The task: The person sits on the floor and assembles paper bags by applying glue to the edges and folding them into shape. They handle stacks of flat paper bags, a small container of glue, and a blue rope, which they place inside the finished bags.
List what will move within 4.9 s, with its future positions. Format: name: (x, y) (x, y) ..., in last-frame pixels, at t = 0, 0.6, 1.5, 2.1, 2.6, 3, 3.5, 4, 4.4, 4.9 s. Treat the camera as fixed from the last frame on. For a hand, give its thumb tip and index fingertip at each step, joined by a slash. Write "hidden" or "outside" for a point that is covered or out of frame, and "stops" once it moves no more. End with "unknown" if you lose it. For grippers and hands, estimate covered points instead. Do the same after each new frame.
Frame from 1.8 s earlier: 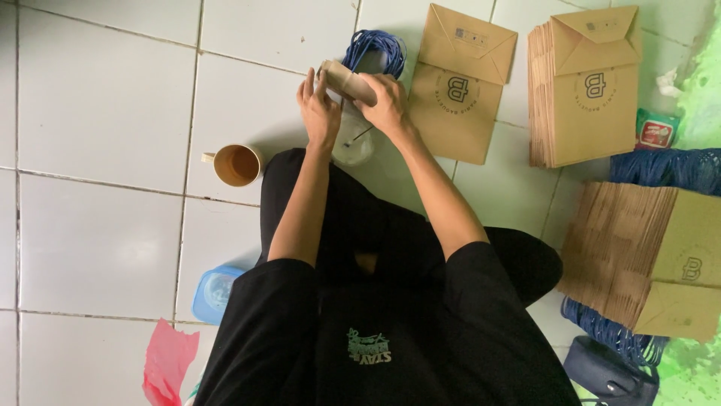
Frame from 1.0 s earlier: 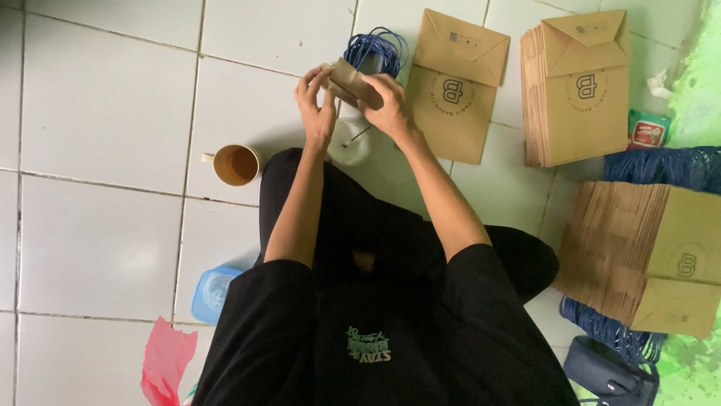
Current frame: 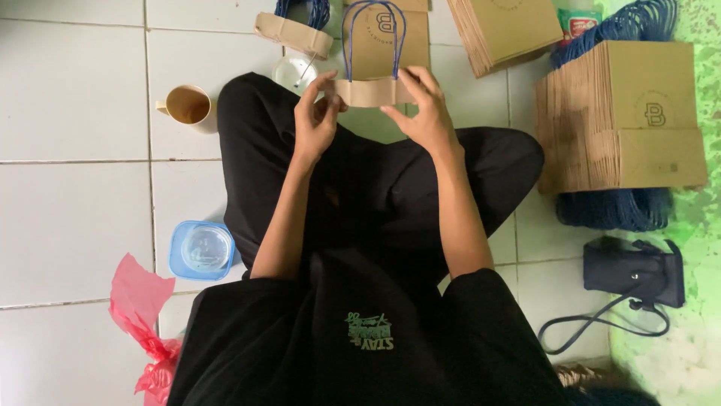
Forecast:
blue rope handle with cardboard strip: (372, 90) (408, 92) (389, 97) (384, 80) (390, 78) (392, 86) (378, 83) (401, 87) stops
blue rope handle with cardboard strip: (372, 94) (412, 97) (391, 96) (383, 97) (389, 95) (394, 102) (400, 97) stops
small glue brush: (303, 76) (303, 76) (303, 76) (303, 76) (303, 76) (303, 76) (303, 76) (323, 73) (315, 63) (316, 55)
left hand: (338, 97)/(338, 77) (389, 111)/(374, 78) (372, 109)/(366, 85) (346, 111)/(363, 95) (364, 107)/(371, 106) (369, 115)/(374, 106) (353, 122)/(354, 104) (306, 111)/(306, 106) stops
right hand: (383, 109)/(397, 72) (423, 118)/(443, 71) (400, 112)/(409, 86) (403, 114)/(401, 93) (411, 111)/(405, 91) (414, 115)/(407, 96) (378, 94)/(380, 73) (327, 90)/(331, 85) (327, 95)/(329, 90) (333, 87)/(332, 83)

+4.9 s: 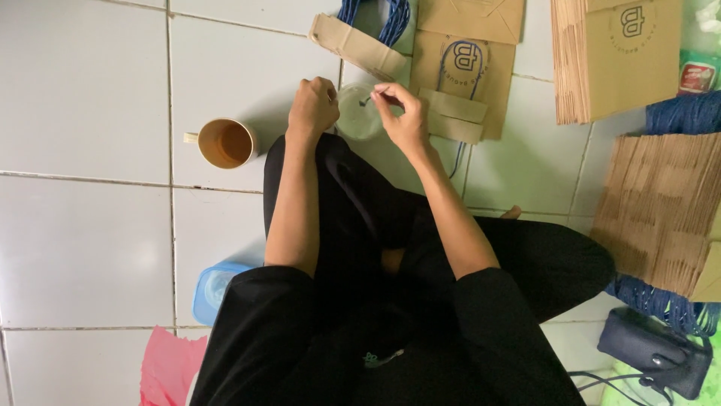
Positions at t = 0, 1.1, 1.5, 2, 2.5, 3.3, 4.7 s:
small glue brush: (371, 98) (507, 113) (494, 106) (515, 104) (504, 106) (493, 103) (525, 115)
left hand: (331, 103)/(333, 101) (412, 129)/(425, 104) (409, 134)/(416, 118) (409, 134)/(423, 115) (415, 128)/(420, 115) (403, 134)/(416, 102) (408, 131)/(416, 101)
right hand: (372, 94)/(372, 90) (499, 103)/(502, 100) (473, 99)/(473, 100) (490, 102)/(487, 104) (485, 103)/(480, 105) (468, 102)/(466, 102) (504, 108)/(503, 111)

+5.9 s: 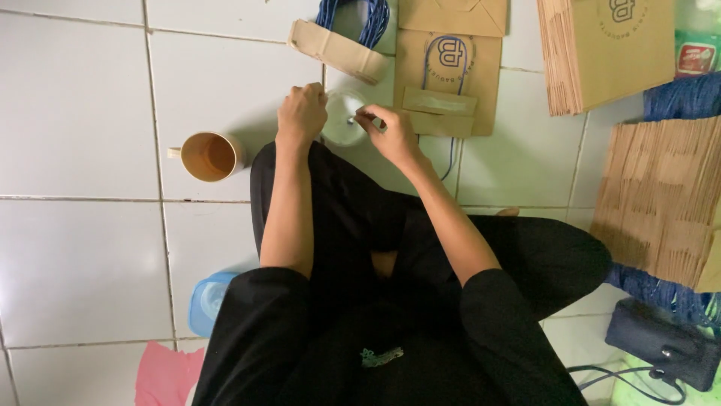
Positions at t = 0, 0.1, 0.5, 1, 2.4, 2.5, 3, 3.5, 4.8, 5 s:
blue rope handle with cardboard strip: (439, 124) (439, 124) (439, 124) (432, 120) (428, 121) (428, 121) (430, 121) (444, 121) (424, 120) (422, 119)
small glue brush: (357, 117) (355, 114) (408, 101) (445, 111) (429, 113) (435, 115) (422, 90) (361, 114) (427, 110) (427, 108)
left hand: (321, 100)/(320, 104) (319, 101)/(319, 104) (340, 87)/(337, 77) (395, 137)/(404, 126) (395, 141)/(398, 131) (394, 140)/(397, 131) (409, 157)/(408, 138) (315, 95)/(319, 89) (390, 143)/(400, 126) (389, 146)/(401, 124)
right hand: (355, 114)/(355, 112) (359, 110)/(359, 107) (424, 90)/(426, 88) (456, 105)/(458, 103) (438, 108)/(434, 108) (443, 109)/(440, 109) (438, 86)/(440, 80) (362, 114)/(360, 109) (433, 103)/(434, 102) (432, 103)/(431, 101)

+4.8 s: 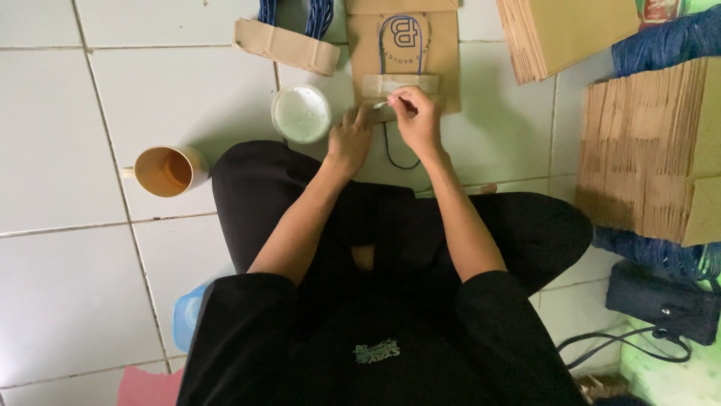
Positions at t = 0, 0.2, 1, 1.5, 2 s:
blue rope handle with cardboard strip: (385, 113) (383, 112) (397, 107) (413, 110) (413, 110)
small glue brush: (385, 103) (385, 101) (423, 99) (312, 103) (321, 100)
left hand: (357, 141)/(365, 122) (356, 143)/(365, 120) (357, 147)/(364, 124) (364, 156)/(370, 122) (366, 156)/(371, 129)
right hand: (390, 96)/(391, 94) (389, 95)/(388, 93) (432, 88)/(431, 88) (313, 104)/(311, 102) (330, 86)/(331, 81)

